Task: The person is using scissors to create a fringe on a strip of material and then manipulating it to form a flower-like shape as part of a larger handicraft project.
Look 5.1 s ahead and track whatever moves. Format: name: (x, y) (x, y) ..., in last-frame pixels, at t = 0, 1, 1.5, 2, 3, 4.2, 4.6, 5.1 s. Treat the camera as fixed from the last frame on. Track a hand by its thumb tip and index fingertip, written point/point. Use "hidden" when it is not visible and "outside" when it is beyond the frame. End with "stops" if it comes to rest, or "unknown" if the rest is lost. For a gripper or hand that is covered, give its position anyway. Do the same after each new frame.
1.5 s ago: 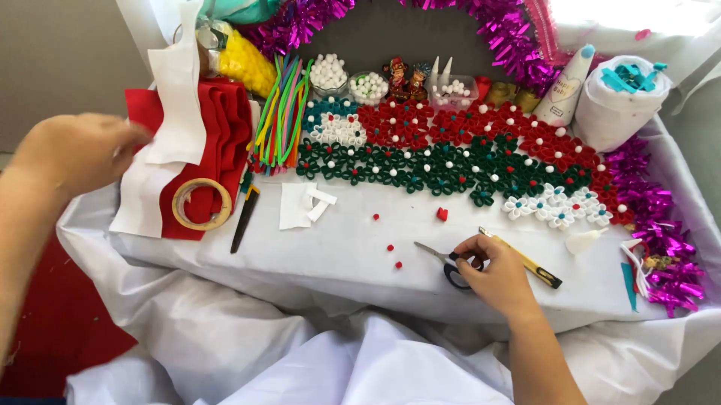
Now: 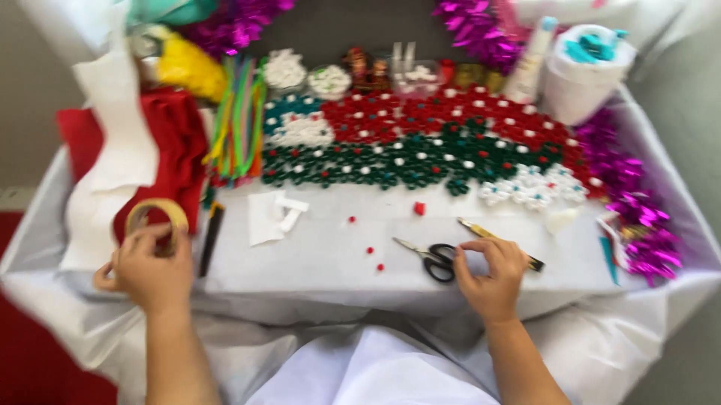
roll of yellow tape: (155, 226) (188, 242) (220, 264) (270, 273) (331, 281) (539, 247) stops
small strip of yellow tape: hidden hidden hidden (255, 281) (275, 264) (366, 280) (383, 309) (377, 320)
wide white felt strip: (92, 225) (131, 246) (142, 248) (153, 237) (77, 227) stops
red felt sheet: (146, 202) (179, 210) (184, 231) stops
left hand: (176, 229)/(169, 233) (217, 264)/(210, 266) (196, 288)/(164, 272) (129, 203)/(106, 202) (268, 261)/(278, 263) (357, 280)/(358, 286) (381, 312)/(378, 314) (372, 326)/(372, 327)
right hand: (461, 249)/(464, 249) (349, 279)/(349, 256) (253, 275)/(252, 265) (318, 292)/(310, 273) (367, 303)/(364, 293) (416, 293)/(415, 274) (389, 311)/(392, 312) (386, 320)/(386, 324)

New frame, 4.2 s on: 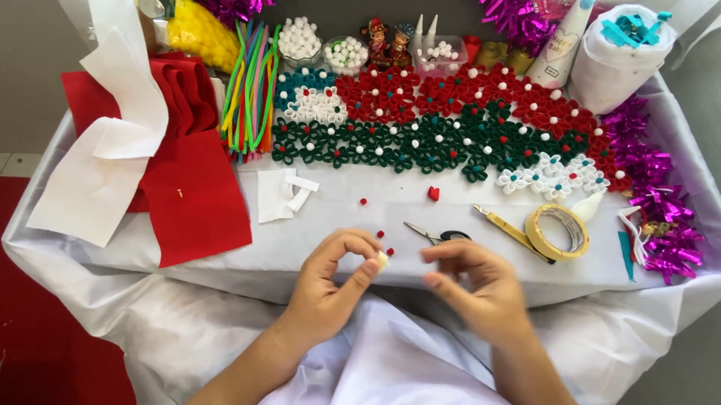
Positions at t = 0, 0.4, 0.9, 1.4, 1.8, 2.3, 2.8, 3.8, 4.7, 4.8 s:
small strip of yellow tape: (381, 260) (396, 290) (391, 301) (394, 302) (395, 296) (396, 295) (404, 289) (404, 300) stops
left hand: (372, 259)/(373, 265) (395, 293)/(391, 295) (386, 307)/(385, 308) (388, 305)/(386, 308) (388, 301)/(387, 304) (386, 301)/(386, 304) (408, 304)/(394, 304) (396, 308)/(392, 307) (408, 307)/(402, 304) (408, 308)/(402, 304)
right hand: (430, 275)/(429, 257) (402, 293)/(405, 293) (399, 302)/(399, 305) (403, 299)/(401, 302) (403, 297)/(401, 300) (404, 295)/(404, 296) (412, 286)/(417, 294) (409, 304)/(409, 294) stops

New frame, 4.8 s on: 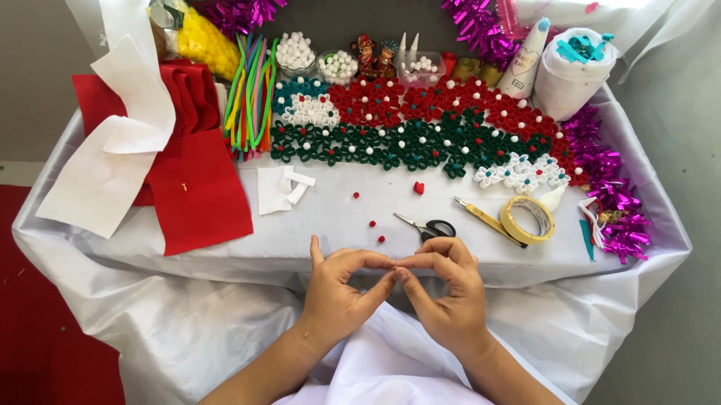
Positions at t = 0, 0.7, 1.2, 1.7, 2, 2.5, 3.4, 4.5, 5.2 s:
black-handled scissors: (427, 228) (427, 234) (434, 236) (424, 274) (425, 277) (427, 279) (434, 288) (441, 306) (433, 301)
small strip of yellow tape: (393, 268) (381, 251) (382, 257) (387, 258) (387, 262) (389, 264) hidden (378, 306) (387, 278)
left hand: (400, 275)/(394, 274) (381, 256)/(382, 257) (381, 260)/(386, 257) (386, 262)/(388, 262) (389, 265)/(390, 265) (391, 267)/(392, 266) (377, 278)/(379, 279) (394, 310)/(403, 266) (385, 281)/(382, 244)
right hand: (400, 270)/(399, 263) (439, 246)/(443, 235) (439, 251)/(447, 243) (415, 308)/(444, 277) (419, 304)/(448, 286) (427, 305)/(454, 288) (422, 310)/(459, 303) (463, 323)/(448, 334) (428, 338)/(464, 315)

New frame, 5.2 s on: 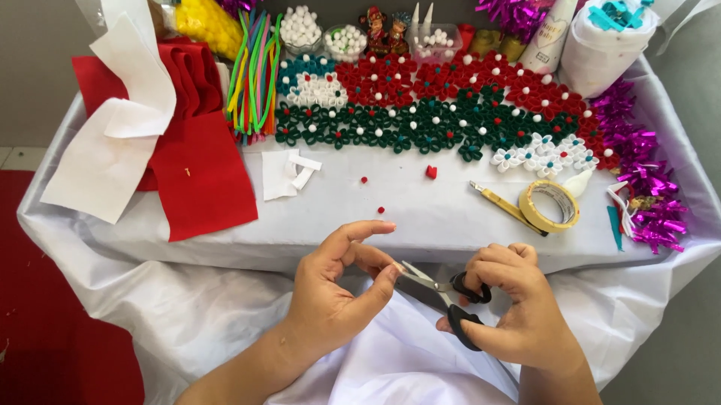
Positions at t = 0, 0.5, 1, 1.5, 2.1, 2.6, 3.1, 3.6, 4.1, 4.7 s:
black-handled scissors: (447, 292) (443, 298) (444, 296) (444, 297) (451, 295) (452, 293) (457, 310) (456, 309) (464, 308) (455, 312)
small strip of yellow tape: (398, 268) (395, 274) (395, 272) (396, 273) (401, 289) (411, 329) (411, 324) (403, 286) (411, 323) (407, 318)
left hand: (395, 271)/(392, 231) (392, 283)/(390, 242) (395, 281)/(392, 242) (395, 282)/(392, 243) (400, 290)/(397, 235) (410, 324)/(421, 254) (405, 318)/(414, 250) (403, 296)/(393, 231) (413, 331)/(428, 268) (407, 329)/(418, 263)
right hand: (441, 332)/(482, 308) (434, 333)/(477, 314) (434, 331)/(479, 312) (437, 331)/(480, 313) (443, 325)/(488, 315) (434, 324)/(483, 309) (476, 342)/(470, 335) (455, 352)/(488, 318) (477, 340)/(472, 330) (483, 334)/(455, 336)

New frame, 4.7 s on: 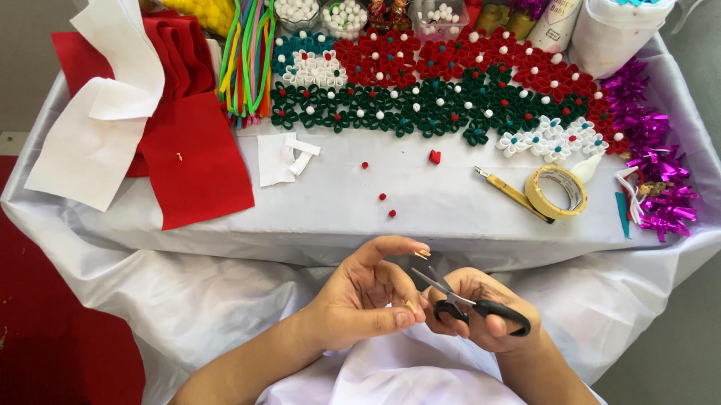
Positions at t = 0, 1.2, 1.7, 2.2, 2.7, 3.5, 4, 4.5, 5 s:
black-handled scissors: (461, 301) (452, 293) (457, 278) (462, 288) (460, 301) (458, 290) (454, 288) (454, 288) (453, 274)
small strip of yellow tape: (411, 307) (403, 270) (418, 323) (419, 326) (413, 296) (405, 265) (404, 265) (404, 267) (409, 333)
left hand: (411, 319)/(422, 250) (404, 276)/(386, 206) (413, 319)/(424, 233) (414, 325)/(429, 246) (408, 295)/(400, 210) (402, 269)/(378, 193) (401, 270)/(383, 204) (401, 275)/(385, 203) (414, 326)/(427, 232)
right hand: (491, 324)/(460, 325) (446, 322)/(492, 306) (441, 308)/(489, 295) (453, 315)/(480, 306) (465, 333)/(481, 310) (455, 326)/(495, 301) (452, 322)/(492, 302) (453, 315)/(493, 306) (446, 301)/(487, 291)

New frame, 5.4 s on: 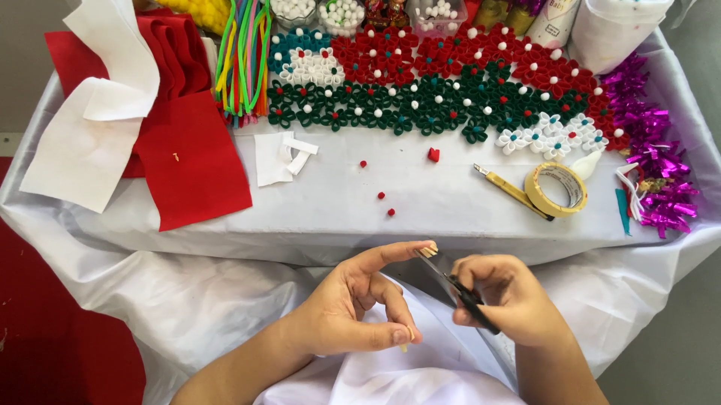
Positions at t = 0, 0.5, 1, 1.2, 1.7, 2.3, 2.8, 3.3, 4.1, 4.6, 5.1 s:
black-handled scissors: (457, 289) (467, 305) (454, 295) (454, 289) (450, 293) (450, 293) (456, 283) (451, 280) (575, 266) outside hidden
small strip of yellow tape: (404, 345) (405, 308) (407, 271) (403, 271) (399, 280) (400, 280) (404, 326) (404, 334) (396, 311) (395, 292) (397, 282)
left hand: (411, 339)/(431, 245) (405, 303)/(400, 214) (402, 279)/(378, 194) (402, 279)/(360, 183) (397, 283)/(369, 191) (398, 286)/(379, 196) (405, 322)/(414, 230) (406, 332)/(423, 241) (398, 308)/(400, 221) (394, 287)/(395, 216) (395, 278)/(384, 201)
right hand: (449, 315)/(478, 303) (468, 332)/(477, 311) (453, 335)/(493, 302) (453, 327)/(496, 299) (449, 323)/(489, 308) (448, 322)/(489, 309) (448, 314)/(492, 301) (442, 310)/(484, 296) (571, 268)/(580, 250) outside unknown

